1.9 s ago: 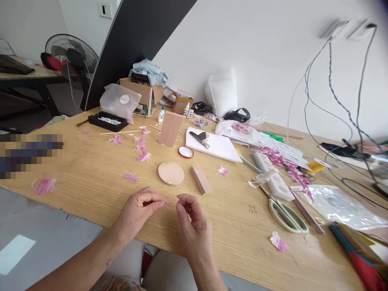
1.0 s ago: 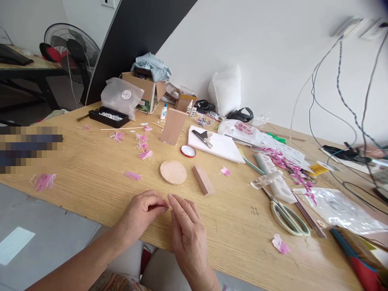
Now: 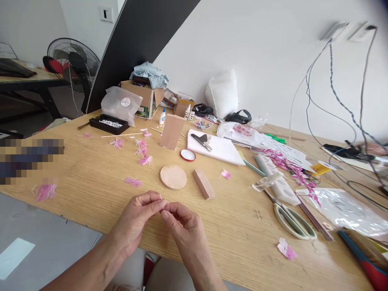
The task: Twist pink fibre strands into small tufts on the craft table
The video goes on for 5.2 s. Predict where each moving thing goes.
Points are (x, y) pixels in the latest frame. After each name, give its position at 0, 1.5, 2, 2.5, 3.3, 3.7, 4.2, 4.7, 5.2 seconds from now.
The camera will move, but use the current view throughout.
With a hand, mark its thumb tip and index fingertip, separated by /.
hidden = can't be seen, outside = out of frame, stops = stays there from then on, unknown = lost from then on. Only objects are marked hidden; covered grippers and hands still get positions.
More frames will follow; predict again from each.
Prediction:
small bunch of thin pink fibre strands: (164, 207) (159, 199) (156, 203) (151, 195) (161, 228) (166, 229) (168, 233) (166, 232) (157, 224)
left hand: (168, 201)/(164, 209) (163, 199)/(172, 197) (156, 189)/(162, 194) (160, 195)/(164, 195) (167, 223)/(177, 229) (175, 228)/(183, 229) (177, 233)/(186, 233) (174, 231)/(184, 229) (158, 208)/(169, 207)
right hand: (162, 210)/(157, 212) (159, 198)/(157, 216) (156, 204)/(149, 219) (152, 202)/(149, 220) (169, 204)/(158, 198) (174, 212)/(160, 209) (179, 209)/(161, 206) (181, 212)/(161, 207) (176, 229)/(180, 221)

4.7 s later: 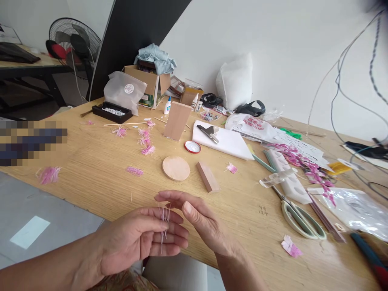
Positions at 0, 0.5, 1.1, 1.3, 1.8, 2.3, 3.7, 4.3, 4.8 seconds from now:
small bunch of thin pink fibre strands: (164, 222) (156, 214) (156, 203) (156, 204) (155, 201) (157, 203) (156, 205) (157, 201) (159, 205)
left hand: (173, 221)/(183, 220) (158, 197)/(169, 198) (157, 192)/(161, 187) (155, 191)/(160, 187) (151, 187)/(161, 186) (154, 189)/(164, 190) (153, 187)/(160, 184) (148, 186)/(164, 189) (158, 194)/(165, 191)
right hand: (181, 203)/(160, 197) (175, 220)/(180, 212) (162, 217)/(160, 227) (165, 216)/(161, 228) (181, 213)/(178, 224) (165, 206)/(161, 216) (170, 217)/(166, 230) (173, 209)/(168, 219) (166, 209)/(160, 219)

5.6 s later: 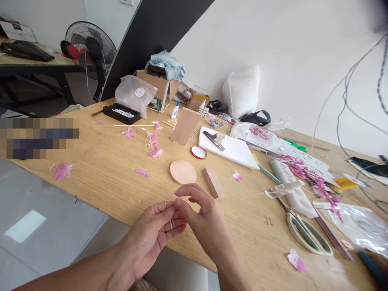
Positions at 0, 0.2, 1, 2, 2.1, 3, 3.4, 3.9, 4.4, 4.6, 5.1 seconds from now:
small bunch of thin pink fibre strands: (171, 221) (172, 220) (174, 219) (172, 214) (171, 214) (168, 204) (171, 199) (168, 200) (170, 217) (172, 226) (173, 228)
left hand: (177, 205)/(182, 204) (180, 209)/(185, 209) (181, 210)/(187, 211) (172, 199)/(182, 200) (173, 199)/(181, 199) (174, 196)/(180, 197) (172, 197)/(181, 197) (174, 200)/(181, 201) (174, 204)/(181, 209) (178, 210)/(184, 219) (181, 212)/(187, 221)
right hand: (180, 199)/(176, 199) (172, 198)/(169, 200) (187, 185)/(186, 192) (182, 219)/(174, 220) (181, 220)/(174, 218) (166, 209)/(161, 215) (168, 205)/(164, 215) (165, 206)/(162, 219) (190, 205)/(182, 202) (183, 205)/(170, 197) (182, 206)/(168, 206)

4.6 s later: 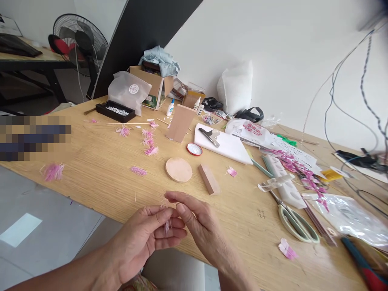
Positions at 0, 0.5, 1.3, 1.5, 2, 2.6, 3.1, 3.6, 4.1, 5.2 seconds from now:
small bunch of thin pink fibre strands: (167, 223) (168, 225) (163, 206) (160, 198) (161, 195) (160, 195) (160, 199) (163, 203) (159, 201) (166, 200)
left hand: (173, 207)/(180, 215) (176, 209)/(182, 218) (165, 193)/(170, 195) (165, 192)/(172, 193) (164, 195)/(158, 177) (162, 195)/(165, 186) (170, 203)/(167, 207) (161, 202)/(170, 200) (164, 205)/(169, 207) (158, 192)/(150, 208)
right hand: (178, 202)/(166, 194) (177, 203)/(163, 204) (176, 201)/(168, 204) (162, 205)/(156, 208) (160, 202)/(154, 216) (159, 202)/(152, 215) (160, 205)/(161, 220) (169, 208)/(166, 223) (169, 206)/(168, 221) (183, 211)/(178, 192)

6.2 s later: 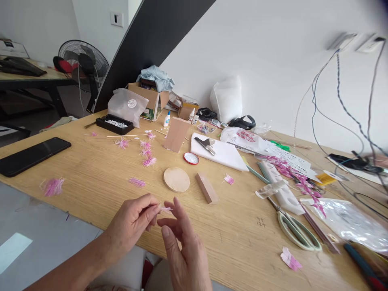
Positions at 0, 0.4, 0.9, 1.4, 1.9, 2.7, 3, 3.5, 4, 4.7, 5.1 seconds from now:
left hand: (160, 204)/(155, 221) (159, 206)/(149, 224) (154, 201)/(147, 216) (152, 194)/(144, 209) (153, 192)/(147, 206) (112, 182)/(114, 190) (113, 186)/(115, 194) (114, 186)/(117, 195) (114, 186)/(117, 193) (135, 200)/(136, 207) (133, 199)/(133, 206)
right hand: (167, 227)/(170, 199) (167, 210)/(161, 213) (160, 201)/(157, 211) (158, 199)/(156, 196) (159, 193)/(157, 203) (147, 180)/(144, 188) (146, 181)/(143, 189) (147, 182)/(144, 189) (156, 176)/(153, 179) (175, 204)/(167, 206) (169, 209)/(166, 215)

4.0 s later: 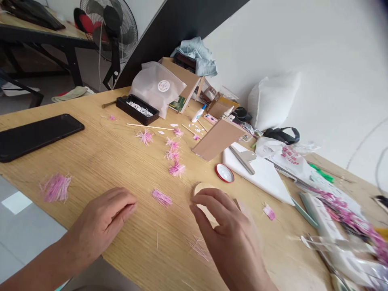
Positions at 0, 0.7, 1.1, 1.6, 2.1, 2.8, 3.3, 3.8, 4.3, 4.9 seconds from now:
left hand: (133, 204)/(135, 213) (166, 243)/(165, 250) (162, 237)/(159, 246) (155, 215)/(153, 227) (198, 257)/(198, 259) (249, 285)/outside (209, 249)/(201, 257) (207, 250)/(199, 258) (219, 258)/(216, 270) (220, 261)/(212, 270)
right hand: (196, 204)/(189, 207) (212, 245)/(201, 246) (202, 251)/(199, 261) (198, 242)/(196, 262) (242, 255)/(245, 264) (250, 270)/(249, 272) (222, 245)/(215, 255) (217, 241)/(212, 250) (233, 247)/(226, 256) (265, 274)/(258, 283)

